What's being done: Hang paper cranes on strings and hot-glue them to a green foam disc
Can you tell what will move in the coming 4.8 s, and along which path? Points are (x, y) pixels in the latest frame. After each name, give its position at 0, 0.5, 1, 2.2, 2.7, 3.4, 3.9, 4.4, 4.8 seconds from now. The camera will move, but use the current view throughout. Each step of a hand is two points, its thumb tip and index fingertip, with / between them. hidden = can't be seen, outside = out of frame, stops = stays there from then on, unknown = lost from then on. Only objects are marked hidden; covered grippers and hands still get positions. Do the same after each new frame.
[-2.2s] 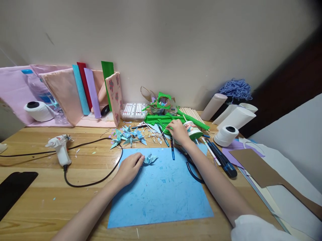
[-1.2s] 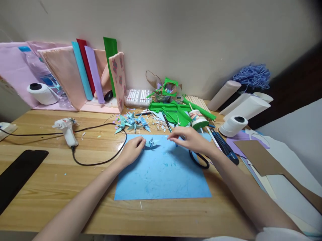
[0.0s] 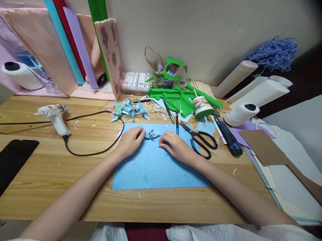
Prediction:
light blue paper crane: (152, 135) (155, 140) (155, 141) (155, 141) (156, 141) (156, 141) (155, 139) (158, 143) (158, 144)
short white string: (159, 144) (161, 137) (160, 140) (171, 145) (171, 145) (171, 145) hidden hidden hidden
short white string: hidden hidden hidden hidden hidden (164, 116) (167, 128) (161, 140) (161, 140)
left hand: (146, 132)/(143, 138) (149, 135)/(146, 141) (150, 136)/(147, 142) (149, 136)/(147, 142) (149, 136)/(147, 142) (149, 136)/(147, 142) (147, 137)/(146, 145) (151, 142)/(150, 149) (152, 142)/(150, 149)
right hand: (160, 144)/(161, 146) (165, 140)/(162, 139) (163, 140)/(161, 142) (167, 119)/(166, 120) (166, 119)/(166, 121) (166, 117)/(166, 120) (170, 128)/(170, 131) (163, 140)/(164, 143) (163, 142)/(163, 144)

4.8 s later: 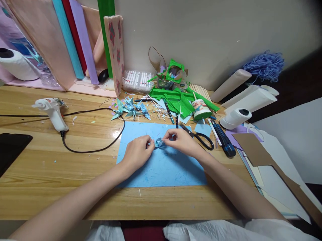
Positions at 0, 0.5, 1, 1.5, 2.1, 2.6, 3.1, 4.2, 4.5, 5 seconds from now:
light blue paper crane: (159, 143) (159, 143) (158, 142) (156, 138) (155, 138) (156, 138) (155, 139) (152, 125) (125, 103) (127, 90)
short white string: (162, 139) (161, 139) (159, 140) (160, 134) (157, 134) (157, 135) (156, 136) hidden hidden hidden
left hand: (153, 141)/(151, 148) (153, 141)/(151, 148) (153, 141)/(150, 148) (152, 137)/(150, 144) (152, 138)/(152, 145) (152, 139)/(152, 145) (152, 139)/(152, 145) (143, 123)/(142, 133) (111, 98)/(110, 109) (114, 100)/(112, 109)
right hand: (164, 141)/(164, 143) (162, 139)/(162, 142) (162, 140)/(160, 143) (162, 134)/(163, 134) (158, 137)/(160, 137) (158, 138)/(159, 137) (159, 137)/(160, 139) (155, 136)/(152, 122) (146, 103)/(147, 114) (134, 92)/(131, 93)

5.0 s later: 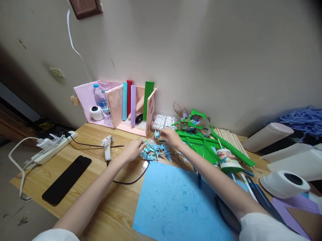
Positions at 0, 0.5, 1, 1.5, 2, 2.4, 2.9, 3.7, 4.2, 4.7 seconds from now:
light blue paper crane: (156, 135) (126, 157) (103, 176) (103, 174) (100, 177) (99, 180) (97, 174) stops
white hot glue gun: (107, 147) (107, 147) (107, 147) (107, 147) (107, 147) (108, 150) (115, 164) (120, 174) (120, 174) (122, 166)
left hand: (147, 144)/(144, 149) (123, 155)/(122, 159) (92, 174)/(97, 177) (79, 178)/(71, 166) (94, 178)/(95, 185) (91, 180)/(89, 189) (88, 175)/(88, 183) (93, 176)/(92, 184) (94, 175)/(93, 184) (91, 176)/(90, 183)
right hand: (161, 136)/(159, 137) (134, 155)/(130, 159) (106, 173)/(106, 171) (106, 171)/(106, 171) (102, 173)/(102, 172) (102, 156)/(109, 153) (113, 174)/(113, 175) (120, 185)/(119, 188) (120, 185)/(119, 189) (119, 176)/(119, 178)

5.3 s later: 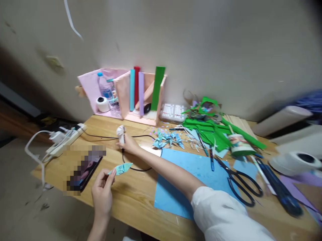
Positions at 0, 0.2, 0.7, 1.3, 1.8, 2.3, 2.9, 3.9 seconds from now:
light blue paper crane: (122, 169) (147, 165) (192, 169) (180, 170) stops
black smartphone: (87, 170) (87, 170) (87, 170) (89, 170) (93, 171) (95, 169) (95, 170) (91, 168)
left hand: (115, 171)/(112, 179) (141, 164)/(136, 171) (188, 165)/(182, 168) (91, 182)/(73, 173) (87, 179)/(79, 172) (85, 172)/(82, 168) (86, 172)/(82, 168) (96, 178)/(82, 167)
right hand: (117, 145)/(120, 139) (144, 142)/(143, 141) (199, 143)/(198, 146) (91, 194)/(85, 180) (99, 178)/(92, 170) (98, 180)/(91, 172) (104, 175)/(96, 174) (166, 170)/(163, 160)

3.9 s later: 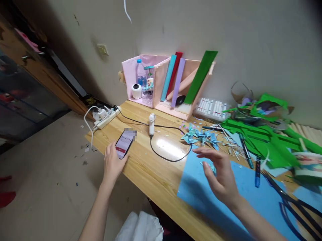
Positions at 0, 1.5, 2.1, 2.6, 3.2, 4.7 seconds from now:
light blue paper crane: (210, 167) (214, 166) (217, 167) (227, 163) (219, 155) (215, 156)
left hand: (128, 152)/(118, 140) (206, 163)/(204, 159) (211, 165)/(207, 160) (225, 159)/(224, 157) (220, 152)/(221, 148) (216, 156)/(211, 153)
right hand: (203, 164)/(202, 153) (225, 166)/(224, 167) (230, 168)/(224, 166) (237, 163)/(230, 163) (227, 158)/(225, 158) (238, 150)/(237, 152)

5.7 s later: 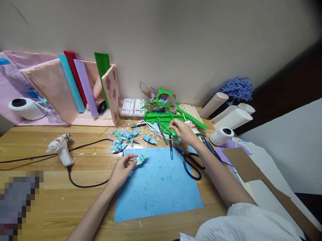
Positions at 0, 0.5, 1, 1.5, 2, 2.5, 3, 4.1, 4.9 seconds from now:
short white string: (168, 130) (170, 121) (160, 148) (154, 158) (150, 151) (148, 155) (148, 156) (148, 155) (151, 156)
left hand: (138, 160)/(138, 157) (139, 161)/(139, 158) (136, 161)/(137, 161) (136, 160)/(137, 159) (137, 162)/(140, 162) (138, 163)/(141, 163) stops
right hand: (170, 128)/(169, 130) (181, 121)/(177, 120) (162, 147)/(162, 147) (158, 158)/(154, 159) (153, 151)/(153, 151) (150, 155)/(150, 155) (149, 156)/(150, 155) (148, 154)/(150, 153) (152, 156)/(153, 155)

